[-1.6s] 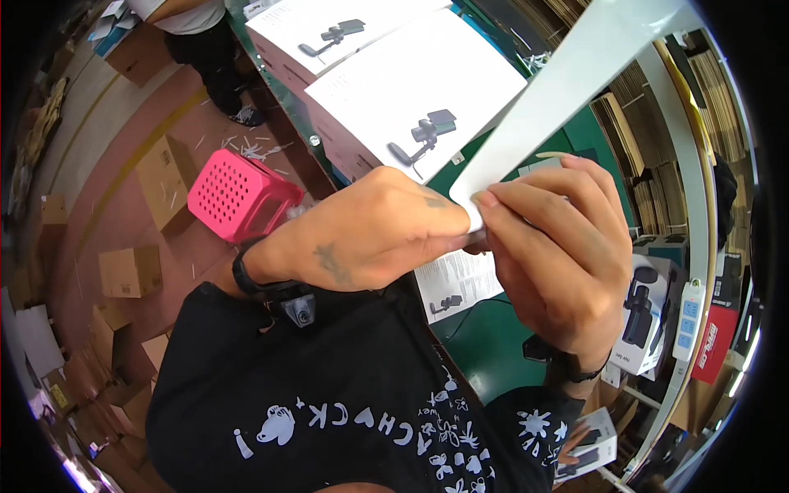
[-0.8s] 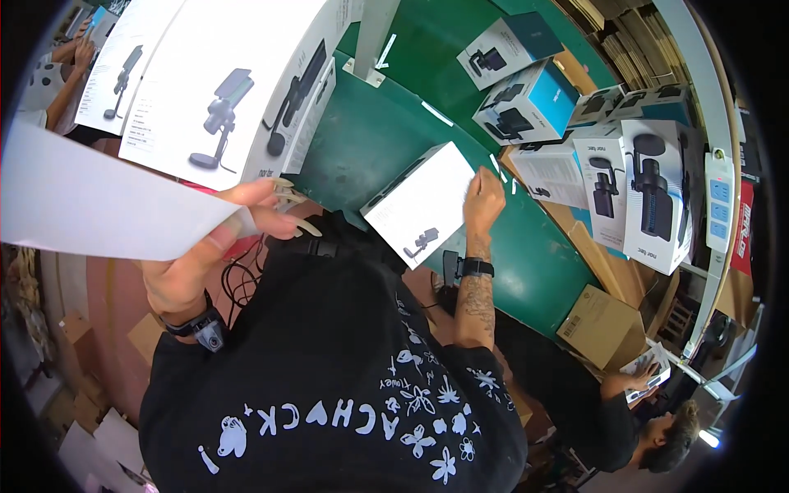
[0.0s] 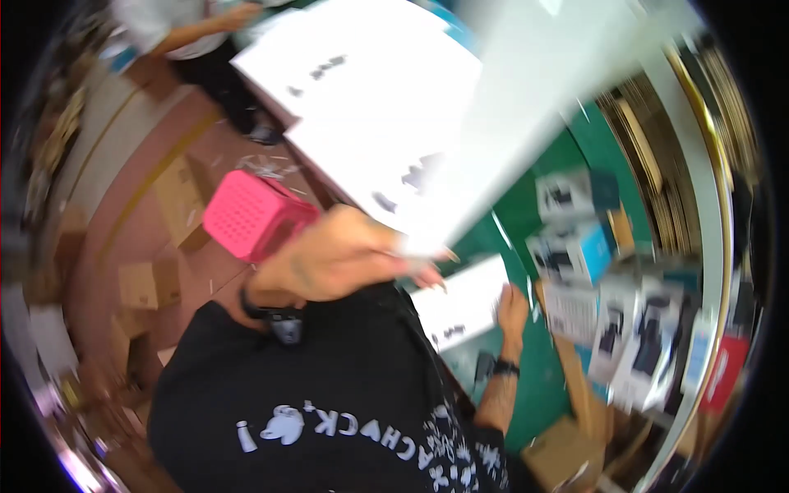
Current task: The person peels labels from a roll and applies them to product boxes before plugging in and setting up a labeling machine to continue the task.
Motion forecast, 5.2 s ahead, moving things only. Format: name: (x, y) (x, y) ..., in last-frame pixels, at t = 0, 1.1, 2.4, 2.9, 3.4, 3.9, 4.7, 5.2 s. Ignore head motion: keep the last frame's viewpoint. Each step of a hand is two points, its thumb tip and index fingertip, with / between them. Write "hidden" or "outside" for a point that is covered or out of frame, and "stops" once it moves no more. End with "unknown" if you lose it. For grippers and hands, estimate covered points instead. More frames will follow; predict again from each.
white label backing strip: (505, 136) (548, 147) (488, 204) (533, 199) (508, 161) (309, 159) (328, 161) (324, 137)
white and blue product box: (462, 302) (458, 284) (458, 284) (458, 284) (458, 284) (458, 284) (458, 284) (484, 321)
left hand: (406, 269)/(438, 261) (396, 313)/(436, 286) (418, 351)/(408, 340) (394, 348)/(388, 334) (366, 300)/(403, 273) (345, 275)/(379, 259) (349, 273)/(384, 259) (361, 275)/(400, 258)
right hand: (502, 285)/(510, 279) (462, 335)/(484, 331) (441, 340)/(464, 329) (447, 342)/(432, 324) (561, 302)/(566, 286) (509, 265)/(513, 261) (517, 259)/(514, 259) (466, 298)/(485, 284)

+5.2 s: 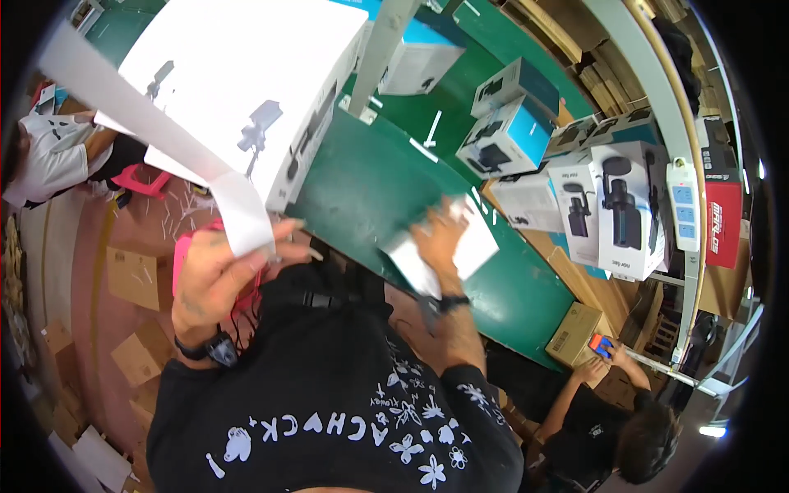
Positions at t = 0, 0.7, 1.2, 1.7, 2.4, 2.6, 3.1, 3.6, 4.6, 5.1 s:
white label backing strip: (173, 142) (273, 141) (319, 85) (244, 112) (365, 140) (218, 240) (200, 220) (186, 189) (281, 56) (238, 53)
white and blue product box: (444, 246) (564, 310) stops
white and blue product box: (505, 138) (449, 140) (407, 209) (407, 209) (407, 209) (407, 209) (407, 209) (407, 209) (417, 225) (400, 224)
left hand: (259, 251)/(289, 218) (271, 270)/(295, 240) (275, 274)/(313, 247) (274, 302)/(261, 297) (362, 272)/(378, 235) (319, 281)/(325, 236) (318, 251)/(323, 208) (301, 233)/(310, 189) (284, 209)/(319, 187) (283, 207)/(316, 155)
right hand: (415, 231)/(429, 211) (428, 152)/(464, 110) (387, 230)/(391, 204) (298, 286)/(259, 263) (487, 179)/(473, 155) (462, 130)/(459, 120) (425, 152)/(423, 145) (426, 144)/(423, 145) (442, 228)/(440, 243) (418, 169)/(413, 136)

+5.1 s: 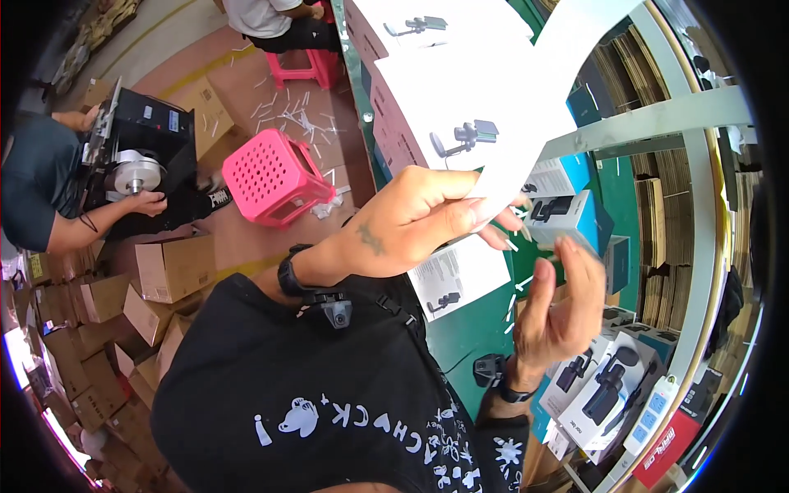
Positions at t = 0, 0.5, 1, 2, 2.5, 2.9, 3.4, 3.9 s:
white label backing strip: (542, 105) (605, 118) (632, 100) (450, 106) (438, 102) (526, 59) (615, 37) (461, 83)
left hand: (491, 208)/(514, 196) (494, 254)/(501, 242) (486, 239)/(508, 220) (456, 199)/(479, 179) (454, 206)/(477, 185) (471, 209)/(485, 195) (483, 214)/(497, 198) (459, 207)/(478, 187)
right hand: (544, 255)/(563, 236) (549, 237)/(547, 206) (583, 262)/(585, 238) (509, 267)/(511, 262) (500, 263)/(501, 259) (500, 251)/(498, 262) (501, 252)/(497, 263) (452, 251)/(495, 238)

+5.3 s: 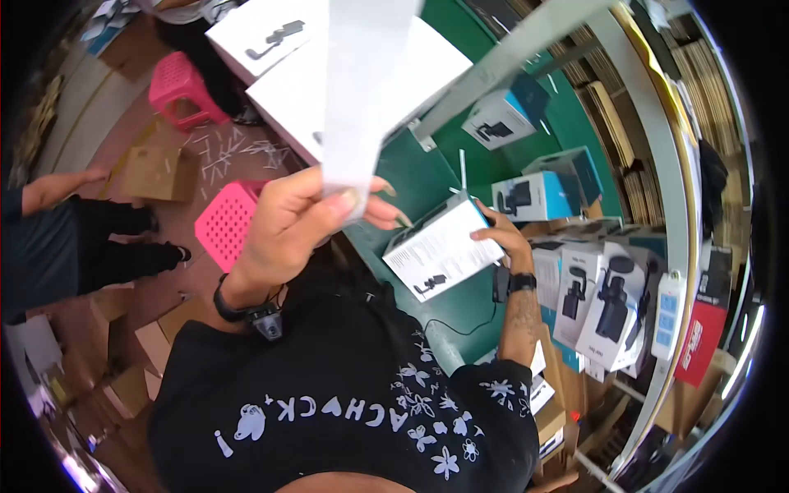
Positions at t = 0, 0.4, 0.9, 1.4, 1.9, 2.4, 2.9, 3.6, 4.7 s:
white label backing strip: (357, 111) (430, 65) (446, 29) (343, 16) (283, 26) (307, 17) (284, 84) (279, 99) outside
white and blue product box: (441, 249) (444, 246) (442, 268) (442, 268) (442, 268) (442, 268) (442, 268) (442, 268) (435, 231)
left hand: (349, 199)/(379, 185) (381, 192)/(415, 186) (400, 198)/(430, 186) (333, 190)/(350, 187) (352, 228)/(349, 230) (340, 220)/(338, 223) (341, 205)/(364, 184) (343, 193)/(362, 174) (378, 150)/(403, 138)
right hand: (473, 238)/(473, 204) (467, 233)/(482, 204) (463, 202)/(484, 163) (411, 241)/(436, 233) (410, 246)/(428, 231) (418, 249)/(439, 233) (506, 209)/(507, 204) (485, 223)/(485, 218) (450, 238)/(471, 233)

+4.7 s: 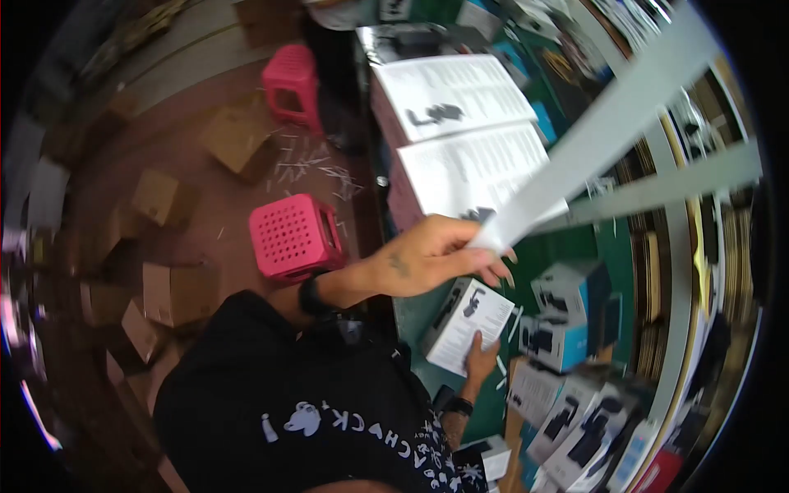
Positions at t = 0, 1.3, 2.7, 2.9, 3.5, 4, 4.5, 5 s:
white label backing strip: (579, 154) (629, 220) (464, 179) (464, 163) (445, 142) (465, 81) (489, 103) (560, 207)
white and blue product box: (469, 325) (452, 347) (452, 347) (449, 336) (487, 440) stops
white and blue product box: (552, 341) (552, 341) (552, 341) (552, 341) (568, 343) (543, 354) (473, 342) (450, 352)
left hand: (489, 259)/(504, 256) (479, 320)/(500, 315) (459, 257)/(483, 257) (457, 257)/(483, 252) (453, 254)/(479, 252) (446, 259)/(465, 259) (459, 243)/(473, 244) (500, 297)/(522, 297)
right hand: (475, 336)/(493, 339) (545, 322)/(545, 307) (499, 340)/(495, 340) (479, 330)/(481, 338) (545, 335)/(574, 349) (526, 335)/(564, 369) (470, 320)/(509, 316) (549, 324)/(574, 313)

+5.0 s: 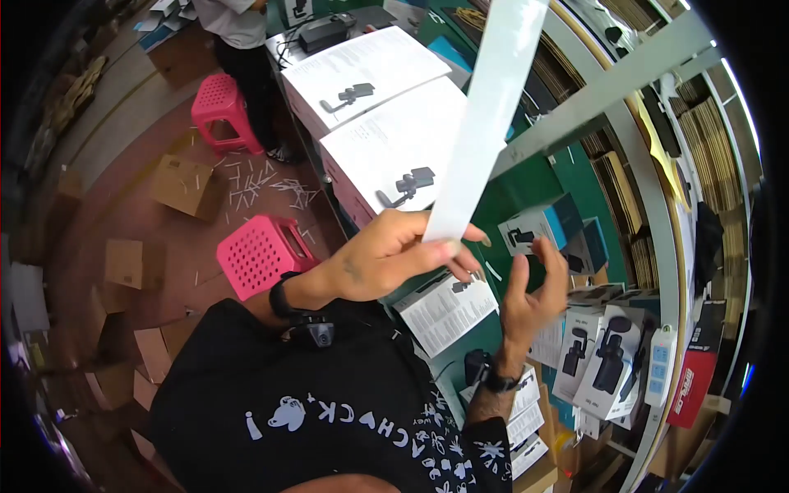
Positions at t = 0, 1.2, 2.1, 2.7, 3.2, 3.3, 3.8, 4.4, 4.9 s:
white label backing strip: (481, 136) (411, 58) (421, 74) (471, 104) (561, 69) (549, 66) (530, 97) (488, 96) (523, 99)
left hand: (450, 246)/(476, 240) (395, 254)/(410, 253) (404, 247)/(422, 229) (447, 227)/(453, 239) (439, 261)/(436, 254) (444, 255)/(439, 246) (438, 250)/(444, 243) (444, 260)/(443, 261) (430, 269)/(414, 256)
right hand: (521, 257)/(542, 238) (451, 276)/(462, 266) (462, 268)/(473, 236) (483, 229)/(496, 199) (484, 246)/(462, 219) (489, 240)/(457, 216) (543, 253)/(543, 228) (469, 244)/(473, 216) (468, 251)/(454, 230)

